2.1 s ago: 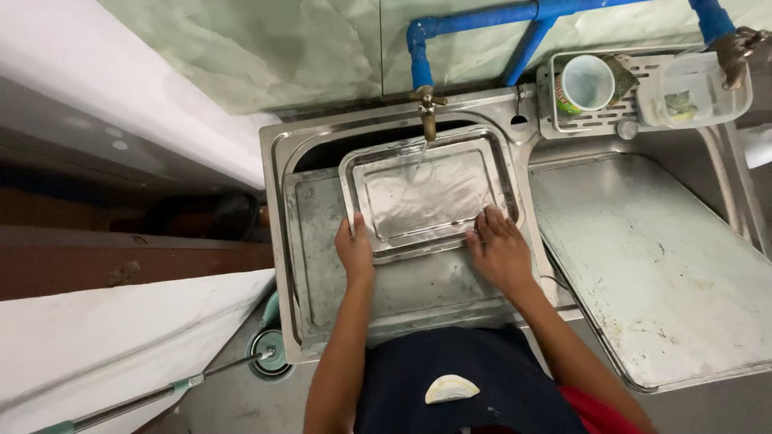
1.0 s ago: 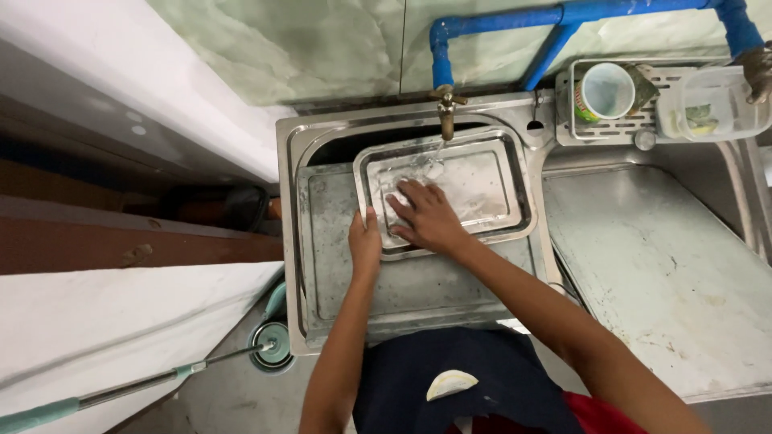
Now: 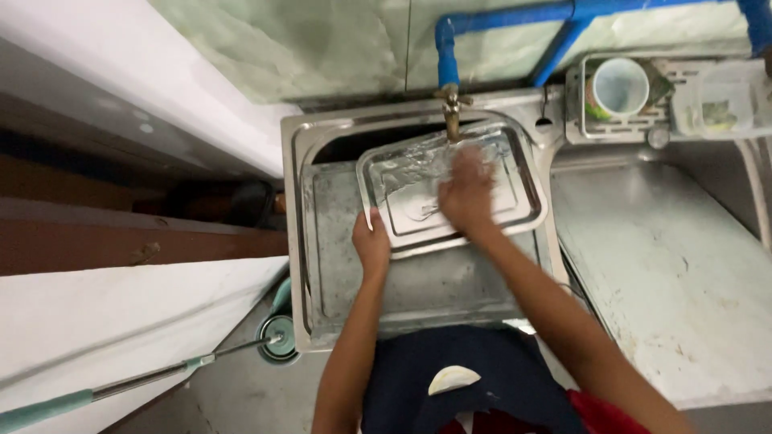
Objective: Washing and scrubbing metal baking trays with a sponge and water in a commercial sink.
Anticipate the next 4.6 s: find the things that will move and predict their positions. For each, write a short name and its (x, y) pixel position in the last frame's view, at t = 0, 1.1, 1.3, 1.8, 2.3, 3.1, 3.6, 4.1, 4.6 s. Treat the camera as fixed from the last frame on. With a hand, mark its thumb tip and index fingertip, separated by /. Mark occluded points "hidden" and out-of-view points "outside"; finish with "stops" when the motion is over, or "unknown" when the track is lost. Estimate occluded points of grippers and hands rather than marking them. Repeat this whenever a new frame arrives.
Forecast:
right hand: (441, 183)/(456, 151) (379, 210)/(371, 190) (392, 244)/(382, 231) (408, 265)/(398, 250) (488, 230)/(492, 222) (493, 224)/(519, 216) (480, 180)/(504, 162) (450, 148)/(483, 123) (411, 171)/(421, 160)

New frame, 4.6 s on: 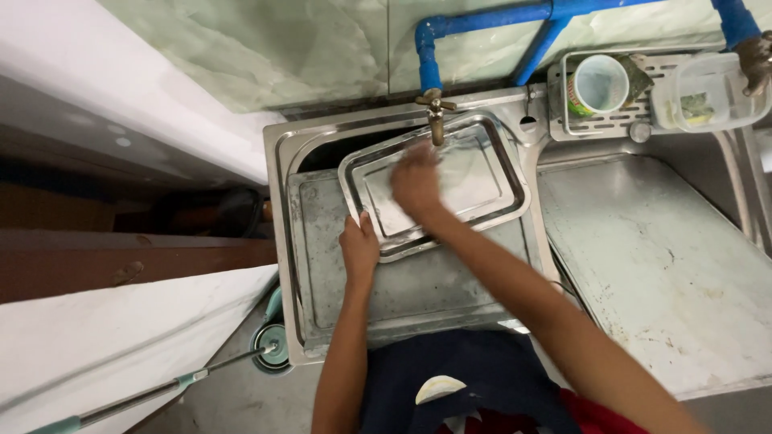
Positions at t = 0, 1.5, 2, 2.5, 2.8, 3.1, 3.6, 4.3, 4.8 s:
small stainless steel tray: (433, 184) (434, 188) (444, 206) (461, 202) (438, 193) (443, 181) (435, 185) (564, 163) (607, 212)
left hand: (366, 215)/(364, 229) (346, 210)/(351, 211) (425, 143)/(400, 129) (421, 148)/(406, 120) (362, 191)/(365, 197) (364, 190)/(360, 187) (354, 207)/(359, 209) (442, 173)/(444, 185) (447, 153)/(487, 171)
right hand: (402, 178)/(412, 166) (497, 189)/(527, 163) (513, 227)/(528, 206) (531, 223)/(550, 197) (506, 197)/(531, 168) (402, 221)/(414, 185) (489, 165)/(512, 141) (664, 185)/(663, 182) outside/(747, 268)

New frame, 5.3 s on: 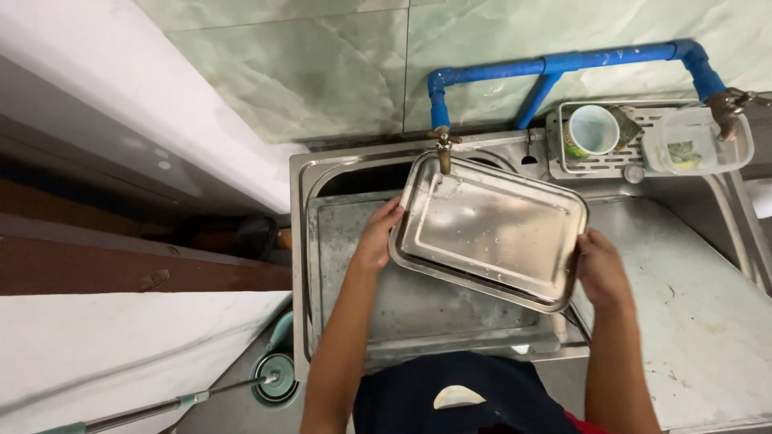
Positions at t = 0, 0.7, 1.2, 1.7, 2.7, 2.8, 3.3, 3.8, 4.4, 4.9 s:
small stainless steel tray: (490, 230) (424, 210) (376, 222) (449, 211) (472, 180) (454, 177) (394, 218) (432, 244) (516, 223) (451, 194)
left hand: (402, 213)/(407, 198) (341, 219)/(341, 209) (298, 247)/(296, 237) (373, 224)/(359, 219) (391, 182)/(382, 175) (379, 182)/(366, 176) (321, 231)/(307, 226) (354, 256)/(346, 254) (428, 220)/(426, 213) (383, 199)/(366, 189)
right hand: (583, 236)/(569, 229) (494, 200)/(502, 193) (444, 186)/(453, 179) (527, 197)/(537, 186) (552, 190)/(557, 179) (535, 186)/(540, 176) (464, 215)/(473, 207) (503, 236)/(511, 228) (603, 236)/(623, 222) (518, 206)/(532, 190)

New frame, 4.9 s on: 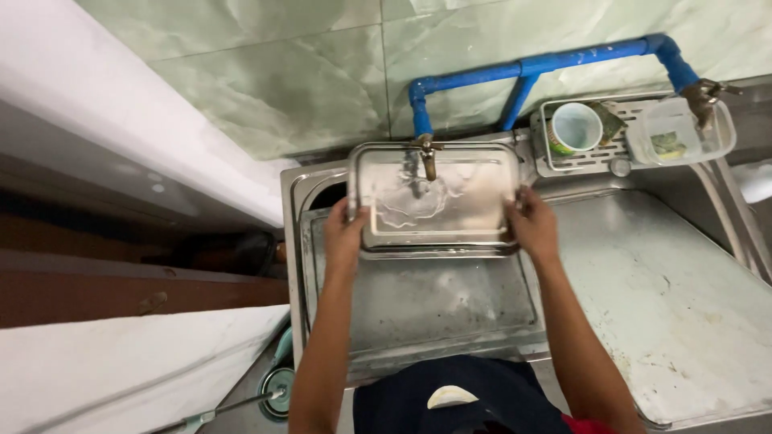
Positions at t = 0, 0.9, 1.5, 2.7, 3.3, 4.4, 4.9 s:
small stainless steel tray: (435, 199) (428, 223) (564, 224) (405, 233) (382, 211) (441, 231) (366, 223)
left hand: (369, 208)/(353, 199) (361, 227)/(351, 236) (452, 211)/(453, 203) (323, 255)/(306, 222) (316, 260)/(287, 227) (365, 240)/(348, 209) (296, 253)/(263, 233)
right hand: (502, 207)/(515, 190) (495, 202)/(509, 201) (710, 249)/(680, 232) (485, 230)/(488, 213) (454, 199)/(460, 175) (513, 243)/(522, 230) (438, 209)/(447, 201)

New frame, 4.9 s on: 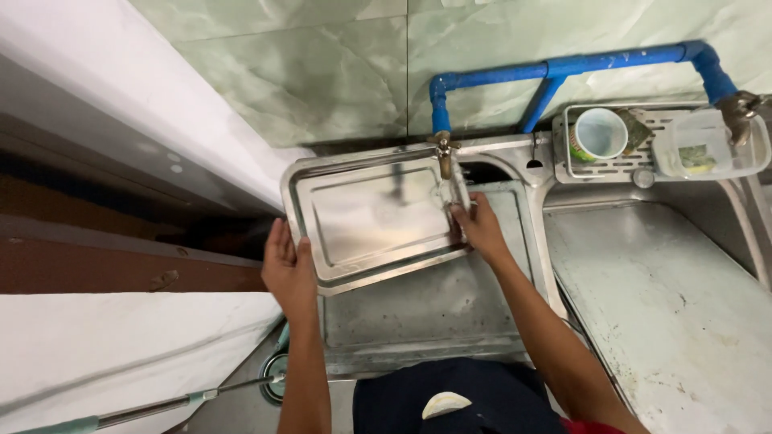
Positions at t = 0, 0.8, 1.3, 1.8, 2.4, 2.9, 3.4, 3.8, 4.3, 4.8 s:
small stainless steel tray: (378, 217) (603, 207) (590, 208) (597, 214) (594, 238) (587, 264) (524, 283) (491, 317) (469, 282) (470, 280)
left hand: (306, 242)/(275, 219) (425, 157)/(411, 190) (456, 150)/(433, 144) (416, 152)/(438, 128) (433, 233)/(428, 211) (461, 246)/(458, 216) (399, 271)/(395, 258) (370, 307)/(376, 299) (293, 258)/(333, 231) (302, 242)/(342, 210)
right hand: (451, 207)/(461, 200) (679, 256)/(710, 263) (672, 266)/(699, 278) (679, 271)/(708, 290) (696, 296)/(733, 309) (708, 319)/(736, 337) (697, 308)/(686, 256) (611, 303)/(585, 303) (562, 357)/(568, 319) (583, 320)/(562, 317)

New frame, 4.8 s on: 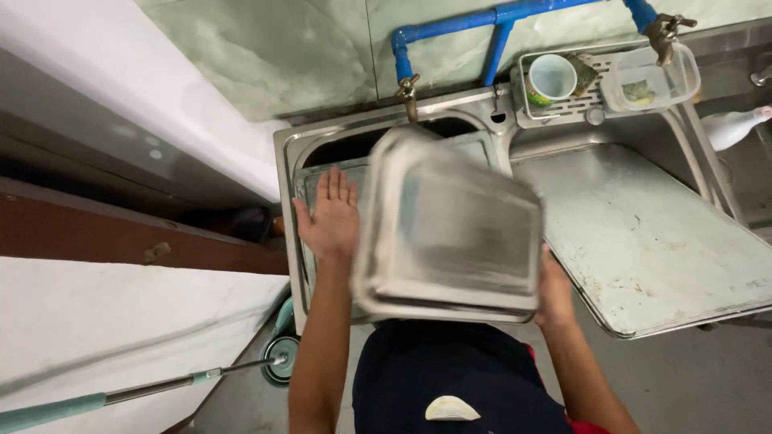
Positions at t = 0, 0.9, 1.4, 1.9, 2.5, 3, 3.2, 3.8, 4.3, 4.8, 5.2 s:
small stainless steel tray: (450, 229) (427, 233) (400, 247) (392, 269) outside outside outside outside outside outside outside
left hand: (290, 203)/(325, 171) (269, 195)/(325, 161) (283, 206)/(299, 206) (285, 229)/(308, 231) outside outside outside outside outside outside outside
right hand: (552, 248)/(535, 252) (518, 248)/(500, 257) (535, 264)/(495, 252) (529, 298)/(499, 276) outside outside outside outside outside outside outside

